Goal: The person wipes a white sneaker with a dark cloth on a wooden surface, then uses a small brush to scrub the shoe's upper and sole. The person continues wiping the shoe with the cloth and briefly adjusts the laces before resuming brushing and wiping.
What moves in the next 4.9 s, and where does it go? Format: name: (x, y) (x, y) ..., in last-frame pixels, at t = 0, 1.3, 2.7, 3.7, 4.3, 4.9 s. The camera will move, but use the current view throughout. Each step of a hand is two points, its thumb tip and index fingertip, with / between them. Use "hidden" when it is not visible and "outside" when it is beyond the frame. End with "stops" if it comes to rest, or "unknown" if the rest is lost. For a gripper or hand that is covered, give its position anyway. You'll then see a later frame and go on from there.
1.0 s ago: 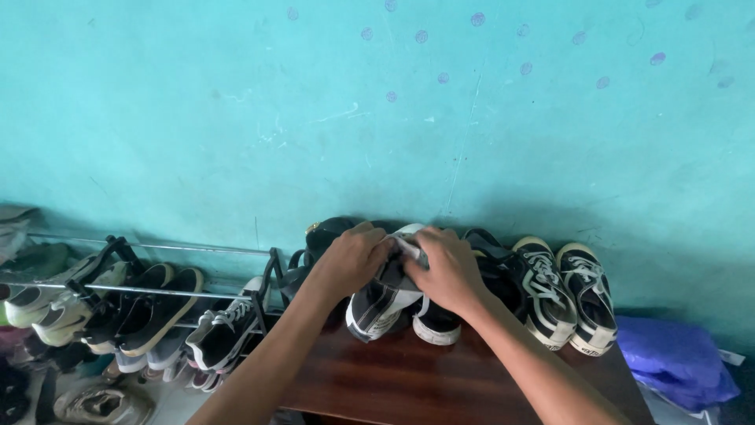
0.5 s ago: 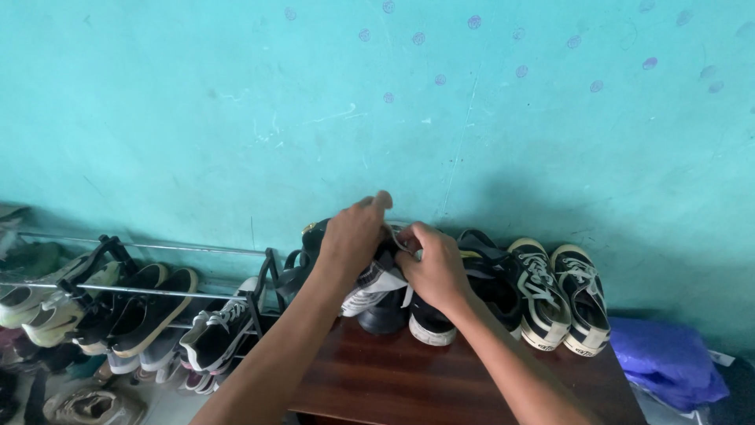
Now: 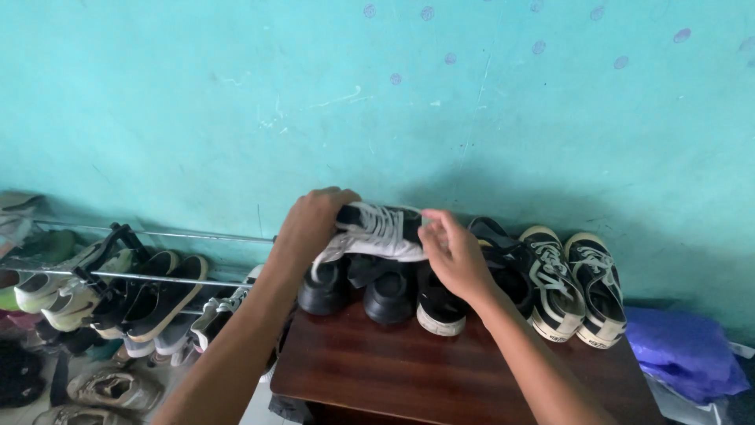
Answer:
white and black high-top sneaker: (375, 234) (372, 253) (371, 248) (367, 249) (375, 248) (390, 249)
dark cloth pad with yellow patch: (493, 241) (442, 222) (442, 243) (364, 211) (434, 220) (447, 224)
left hand: (334, 213)/(356, 201) (349, 268)/(352, 249) (356, 262)/(356, 248) (352, 277)/(354, 254) (361, 276)/(352, 256) (347, 222)/(357, 209)
right hand: (418, 227)/(418, 213) (441, 232)/(446, 223) (466, 268)/(440, 237) (379, 228)/(355, 210) (449, 241)/(429, 217) (458, 243)/(442, 210)

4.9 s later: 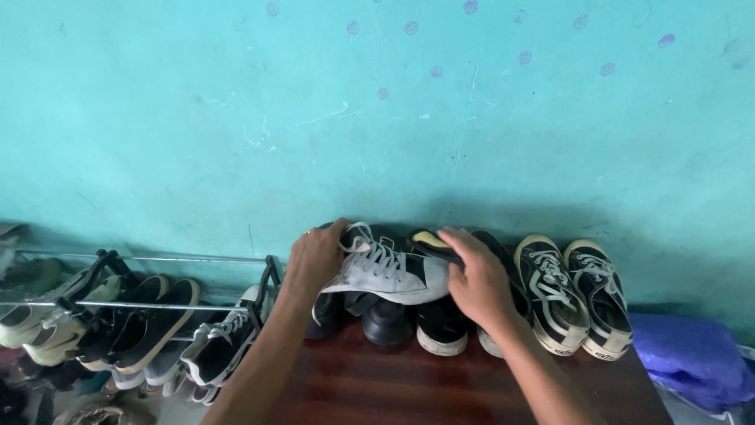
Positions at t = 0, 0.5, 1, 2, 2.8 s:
white and black high-top sneaker: (383, 269) (359, 264) (365, 266) (376, 271) (382, 262)
dark cloth pad with yellow patch: (438, 246) (424, 265) (432, 260) (452, 241) (343, 264)
left hand: (337, 244)/(348, 230) (353, 231)/(344, 221) (342, 228)/(335, 238) (332, 249)/(326, 246) (316, 253)/(319, 251)
right hand: (450, 261)/(432, 228) (436, 294)/(422, 258) (445, 281)/(435, 249) (473, 256)/(457, 236) (359, 289)/(332, 262)

